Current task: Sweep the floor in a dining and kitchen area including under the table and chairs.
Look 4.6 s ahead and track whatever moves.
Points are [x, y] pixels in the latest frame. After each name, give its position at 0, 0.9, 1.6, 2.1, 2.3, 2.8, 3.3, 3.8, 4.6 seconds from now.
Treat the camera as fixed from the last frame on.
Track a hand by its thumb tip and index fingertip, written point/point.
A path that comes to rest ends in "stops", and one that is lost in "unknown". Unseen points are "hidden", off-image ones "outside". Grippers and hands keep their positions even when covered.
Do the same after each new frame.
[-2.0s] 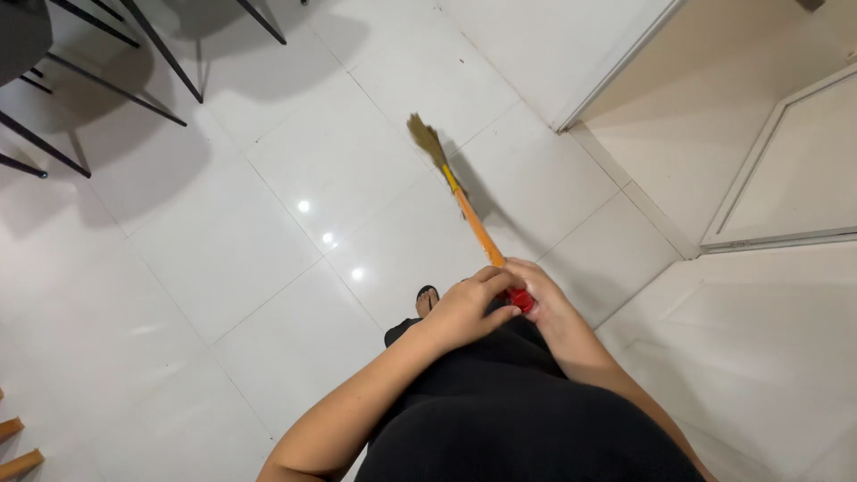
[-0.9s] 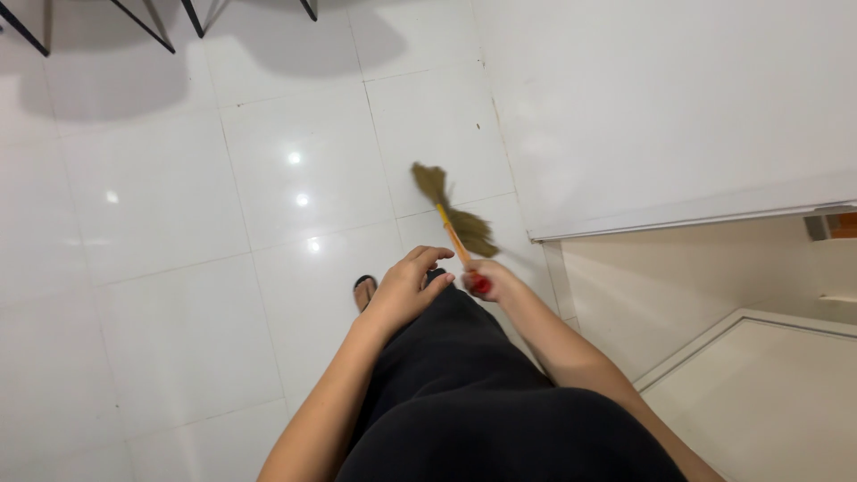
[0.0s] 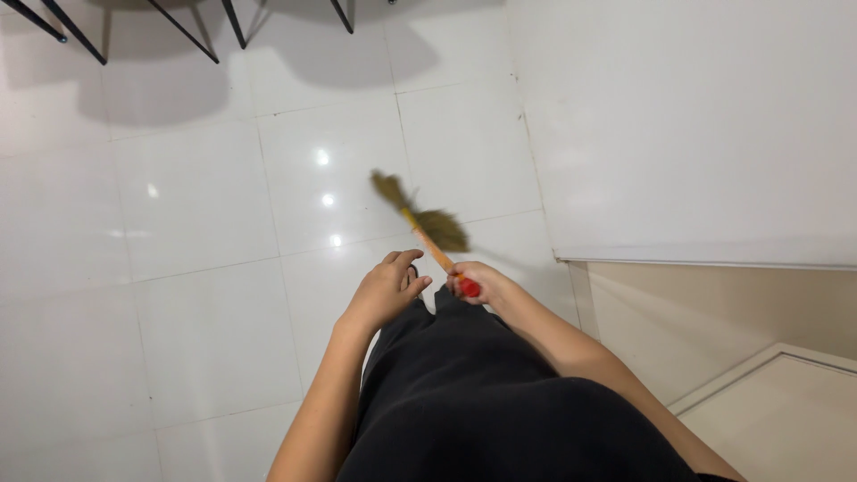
grass broom with orange handle: [422, 236] [519, 98] outside [512, 21] [519, 13] [523, 33] [456, 69] [524, 45] outside
left hand: [428, 279]/[418, 253] [454, 182]/[441, 163] [471, 115]/[453, 103] [427, 45]/[414, 38] [430, 27]/[420, 19] [423, 58]/[416, 49] [452, 89]/[441, 83] [454, 132]/[438, 126] [415, 97]/[399, 91]
right hand: [449, 270]/[450, 274] [518, 171]/[520, 177] [546, 74]/[542, 77] [578, 81]/[576, 93] [539, 99]/[538, 104] [558, 124]/[553, 126] [529, 109]/[518, 121] [548, 128]/[554, 131] [550, 69]/[555, 69]

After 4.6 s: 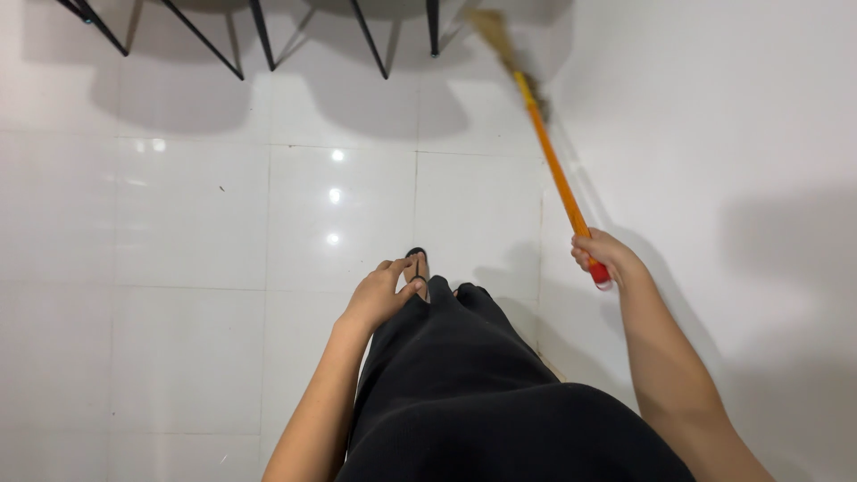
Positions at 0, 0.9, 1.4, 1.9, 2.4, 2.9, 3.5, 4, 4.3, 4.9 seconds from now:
grass broom with orange handle: [544, 139] [479, 101] [478, 117] [443, 101] [491, 54] [358, 78] [445, 69] outside outside outside
left hand: [421, 284]/[408, 260] [429, 188]/[417, 171] [457, 173]/[437, 163] [475, 145]/[454, 133] [388, 141]/[369, 136] [379, 104]/[364, 99] [437, 65]/[420, 62] [507, 23]/[491, 17] outside outside
right hand: [572, 241]/[577, 241] [578, 194]/[572, 192] [495, 174]/[497, 177] [580, 128]/[568, 135] [506, 106]/[511, 108] [469, 98]/[466, 109] [482, 115]/[483, 118] [640, 46]/[628, 58] [576, 23]/[588, 24] outside

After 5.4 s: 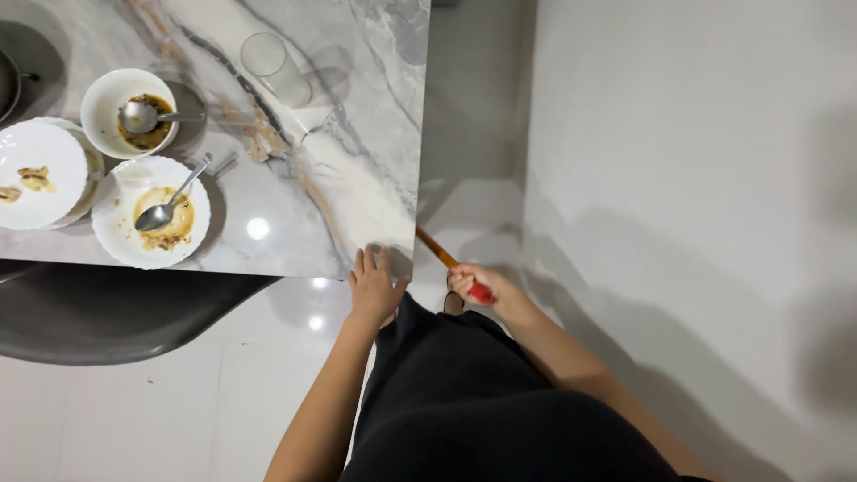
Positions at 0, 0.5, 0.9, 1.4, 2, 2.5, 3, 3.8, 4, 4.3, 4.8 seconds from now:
grass broom with orange handle: [428, 241] [510, 136] [446, 200] [503, 187] [458, 137] [512, 60] [461, 73] outside outside outside outside
left hand: [408, 286]/[385, 251] [410, 264]/[384, 243] [415, 260]/[389, 245] [435, 216]/[414, 174] [426, 196]/[414, 159] [445, 117]/[418, 79] [441, 73]/[419, 47] [441, 33]/[420, 9] [451, 14]/outside outside outside
right hand: [457, 272]/[457, 275] [547, 235]/[547, 234] [482, 245]/[491, 250] [521, 279]/[520, 280] [527, 183]/[514, 190] [510, 145]/[515, 146] [543, 81]/[531, 94] outside outside outside outside

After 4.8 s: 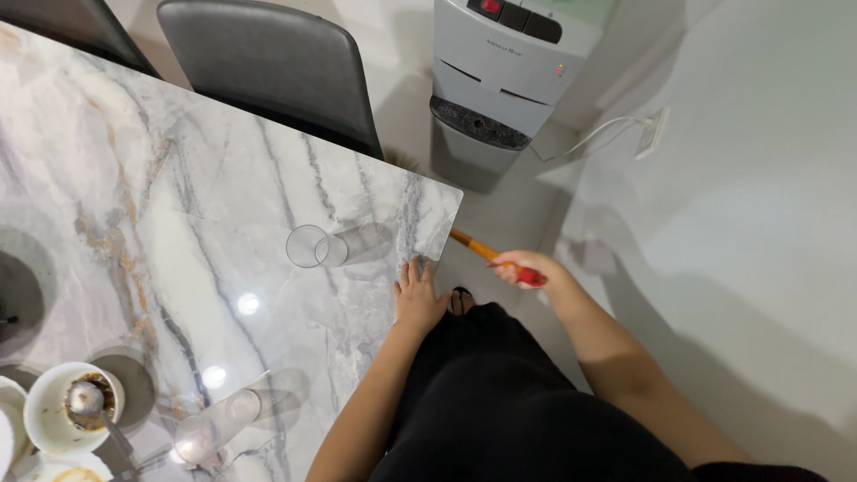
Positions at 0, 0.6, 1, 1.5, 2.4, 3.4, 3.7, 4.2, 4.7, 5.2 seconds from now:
grass broom with orange handle: [463, 238] [561, 229] [600, 178] [571, 169] [480, 204] [465, 275] [475, 336] [452, 372] [481, 367] [424, 359]
left hand: [449, 296]/[427, 265] [462, 271]/[445, 235] [484, 238]/[470, 206] [487, 226]/[476, 198] [438, 280]/[418, 251] [404, 396]/[383, 370] [366, 457]/[350, 427] [369, 473]/[354, 435] [376, 463]/[356, 423] [370, 465]/[352, 426]
right hand: [495, 261]/[490, 266] [554, 273]/[556, 276] [596, 257]/[592, 252] [576, 248]/[574, 248] [505, 226]/[494, 227] [499, 341]/[501, 338] [483, 413]/[486, 412] [484, 441]/[484, 439] [472, 437]/[474, 442] [470, 441]/[470, 403]

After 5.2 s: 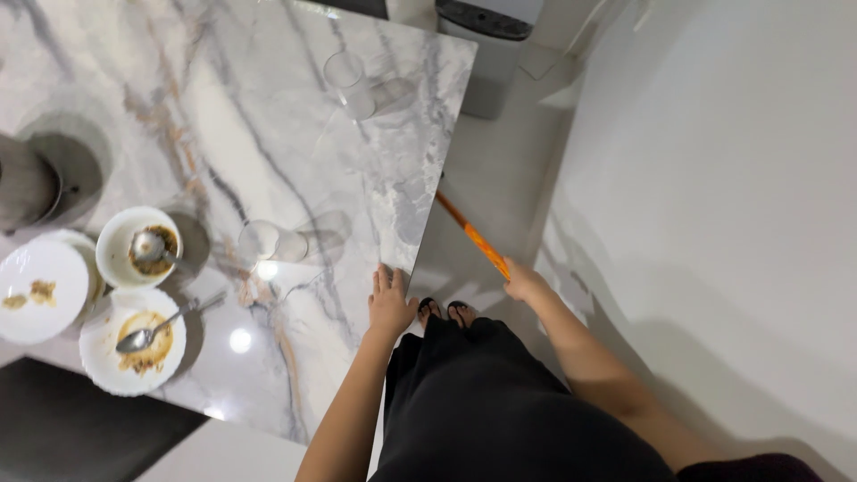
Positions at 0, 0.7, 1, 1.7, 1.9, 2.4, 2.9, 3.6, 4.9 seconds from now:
grass broom with orange handle: [455, 217] [466, 296] [406, 378] [425, 439] [370, 461] outside outside outside outside
gray dining chair with black legs: [80, 422] [80, 422] [80, 422] [80, 422] [80, 422] [80, 422] [106, 438] outside outside
left hand: [416, 299]/[395, 266] [357, 381]/[348, 350] [324, 432]/[317, 402] outside/[280, 475] outside/[264, 462] [83, 454]/[125, 431] [95, 459]/[119, 451] outside outside
right hand: [505, 285]/[502, 254] [491, 376]/[491, 361] [431, 420]/[427, 416] outside outside outside outside outside outside

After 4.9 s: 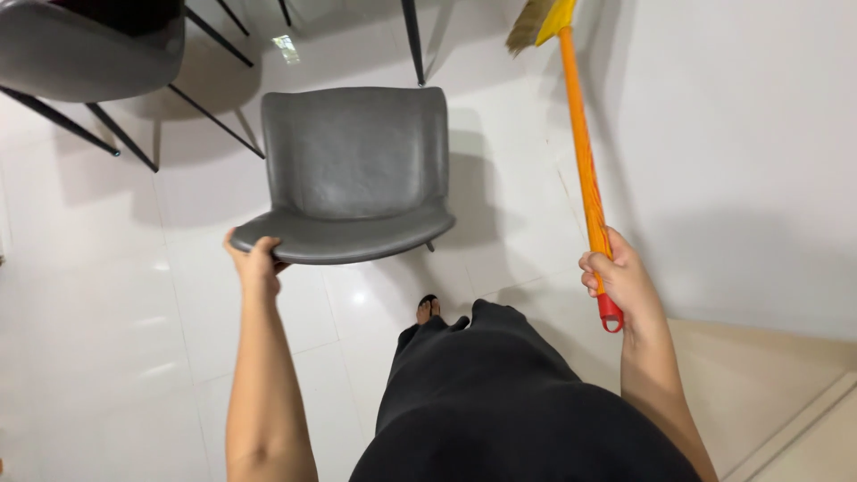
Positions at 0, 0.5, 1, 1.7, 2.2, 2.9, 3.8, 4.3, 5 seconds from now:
grass broom with orange handle: [581, 134] [612, 114] [620, 134] [516, 119] [489, 62] [372, 149] [361, 15] [255, 146] outside
gray dining chair with black legs: [354, 185] [448, 181] [533, 190] [427, 99] stops
left hand: [275, 240]/[234, 229] [390, 224]/[348, 204] [494, 239]/[450, 220] [504, 270]/[498, 262] [350, 205]/[362, 209] [359, 139]/[368, 141] [261, 161]/[268, 162] [253, 164]/[263, 165] [212, 105]/[209, 104]
right hand: [590, 261]/[582, 237] [617, 239]/[608, 205] [650, 258]/[633, 223] [547, 220]/[544, 214] [509, 144]/[509, 144] [395, 184]/[393, 173] [388, 57]/[391, 54] [326, 121]/[320, 128] [367, 33]/[371, 23]

